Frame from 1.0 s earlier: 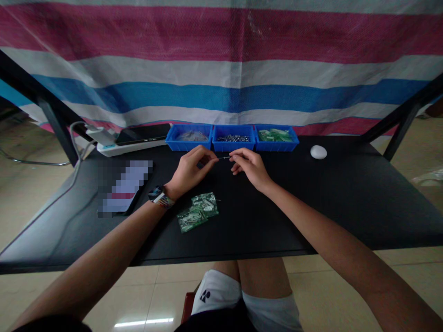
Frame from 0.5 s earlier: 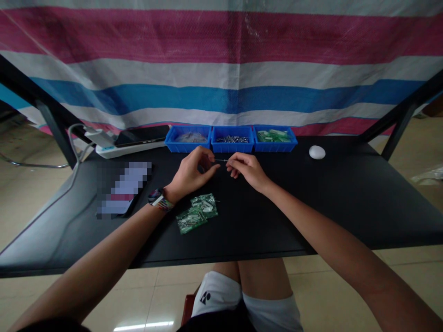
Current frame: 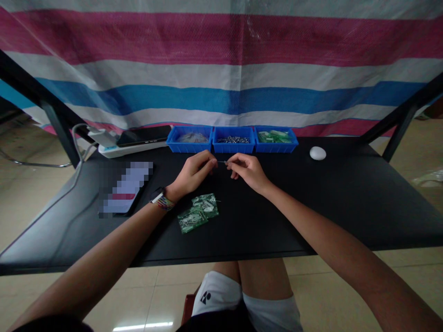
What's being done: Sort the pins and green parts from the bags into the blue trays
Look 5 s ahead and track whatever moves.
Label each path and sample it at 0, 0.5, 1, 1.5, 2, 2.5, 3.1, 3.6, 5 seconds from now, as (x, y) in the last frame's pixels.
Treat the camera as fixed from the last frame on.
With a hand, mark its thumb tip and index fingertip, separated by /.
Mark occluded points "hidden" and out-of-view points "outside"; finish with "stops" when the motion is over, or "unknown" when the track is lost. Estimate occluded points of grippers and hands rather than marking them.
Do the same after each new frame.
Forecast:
thin metal pin: (222, 162) (225, 163) (244, 142) hidden hidden hidden hidden hidden hidden
thin metal pin: hidden hidden hidden hidden hidden (215, 181) (224, 163) (225, 164) (222, 160)
left hand: (217, 160)/(215, 169) (219, 168)/(217, 168) (217, 169)/(218, 168) (214, 167)/(215, 166) (215, 168)/(217, 167) (217, 166)/(216, 167) (224, 166)/(224, 164) (223, 168)/(227, 163) (215, 156)/(213, 162)
right hand: (226, 164)/(227, 166) (228, 161)/(234, 162) (250, 143)/(248, 145) (217, 197)/(214, 198) (217, 194)/(212, 195) (224, 182)/(223, 184) (225, 170)/(228, 166) (225, 165)/(230, 163) (228, 162)/(231, 162)

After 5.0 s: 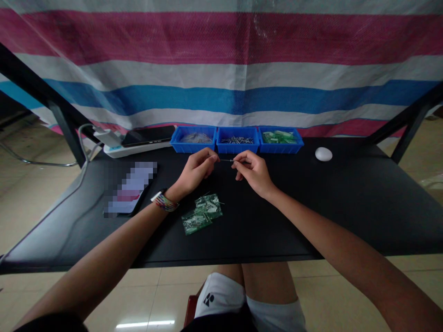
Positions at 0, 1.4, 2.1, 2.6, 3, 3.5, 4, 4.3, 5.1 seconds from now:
left hand: (219, 156)/(217, 162) (220, 167)/(218, 168) (225, 165)/(222, 171) (225, 166)/(221, 169) (221, 163)/(220, 170) (225, 166)/(220, 169) (225, 167)/(220, 167) (223, 165)/(220, 163) (213, 158)/(213, 156)
right hand: (232, 162)/(236, 162) (225, 184)/(224, 188) (232, 164)/(236, 163) (233, 161)/(235, 169) (231, 167)/(234, 167) (231, 166)/(235, 164) (233, 163)/(237, 164) (231, 161)/(237, 161) (211, 197)/(197, 201)

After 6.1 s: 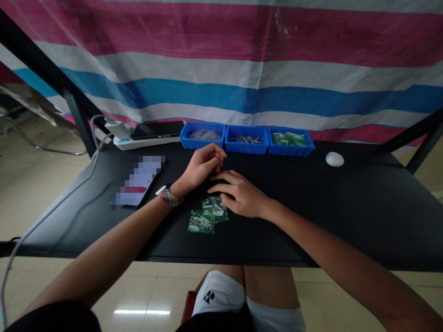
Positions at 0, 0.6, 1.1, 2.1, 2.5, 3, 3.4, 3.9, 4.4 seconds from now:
thin metal pin: hidden (213, 195) (235, 160) stops
left hand: (225, 159)/(225, 158) (226, 161)/(226, 160) (231, 166)/(231, 165) (234, 165)/(230, 165) (232, 163)/(226, 164) (229, 164)/(226, 163) (232, 163)/(227, 165) (233, 165)/(227, 166) (232, 161)/(227, 165)
right hand: (221, 194)/(209, 196) (222, 193)/(217, 197) (237, 165)/(236, 157) (236, 162)/(239, 159) (241, 156)/(243, 166) (239, 159)/(241, 164) (238, 162)/(242, 160) (241, 157)/(244, 170) (243, 161)/(243, 167)

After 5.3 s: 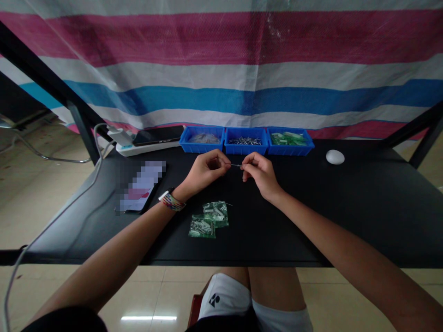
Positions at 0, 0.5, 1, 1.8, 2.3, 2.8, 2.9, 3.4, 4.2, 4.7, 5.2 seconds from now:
thin metal pin: (236, 165) (257, 142) hidden hidden hidden hidden hidden hidden hidden hidden hidden
thin metal pin: (229, 204) (229, 204) (229, 204) (233, 169) (237, 164) (236, 165) (236, 163) (235, 165) stops
left hand: (233, 168)/(228, 167) (232, 167)/(231, 161) (228, 164)/(227, 160) (226, 162)/(227, 160) (237, 167)/(235, 165) (234, 167)/(232, 167) (233, 165)/(231, 165) (233, 167)/(230, 166) (230, 164)/(228, 171) (232, 168)/(228, 167) (228, 164)/(226, 169)
right hand: (242, 165)/(245, 166) (262, 143)/(263, 146) (235, 184)/(230, 183) (238, 173)/(239, 174) (234, 170)/(239, 170) (234, 169)/(238, 169) (237, 165)/(239, 169) (237, 164)/(239, 169) (236, 167)/(242, 167) (240, 162)/(241, 167) (235, 167)/(241, 167)

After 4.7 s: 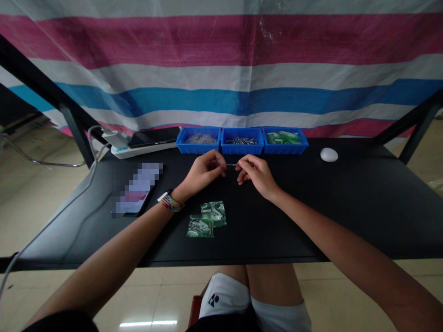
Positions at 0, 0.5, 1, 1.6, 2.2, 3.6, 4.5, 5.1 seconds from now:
small bag of green parts: (214, 213) (214, 213) (214, 213) (214, 213) (214, 213) (235, 160) (234, 159) (233, 165)
left hand: (229, 167)/(224, 167) (224, 163)/(222, 169) (228, 166)/(222, 168) (223, 167)/(220, 165) (216, 164)/(216, 163) (218, 153)/(216, 174) (228, 160)/(227, 167) (222, 152)/(225, 173)
right hand: (237, 161)/(238, 167) (231, 167)/(237, 167) (235, 163)/(238, 163) (236, 163)/(239, 165) (239, 160)/(236, 158) (235, 165)/(241, 167) (242, 161)/(240, 159) (239, 167)/(234, 166)

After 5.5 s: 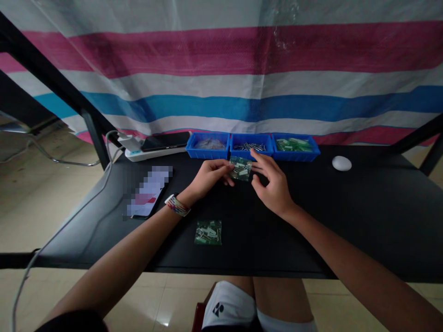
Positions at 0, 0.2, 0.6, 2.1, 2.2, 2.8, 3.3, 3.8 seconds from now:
small bag of green parts: (241, 169) (243, 169) (263, 148) hidden hidden hidden hidden hidden
small bag of green parts: (208, 232) (208, 232) (208, 232) (236, 179) (244, 172) (242, 171) stops
left hand: (237, 167)/(234, 173) (238, 167)/(237, 172) (239, 169)/(241, 170) (228, 156)/(233, 175) (235, 163)/(236, 180) (240, 172)/(235, 180) (230, 158)/(236, 184) (237, 166)/(236, 174)
right hand: (251, 176)/(248, 151) (246, 172)/(245, 155) (269, 150)/(263, 142) (235, 184)/(243, 179) (243, 175)/(249, 171) (247, 171)/(247, 169) (249, 170)/(248, 170) (253, 166)/(250, 157)

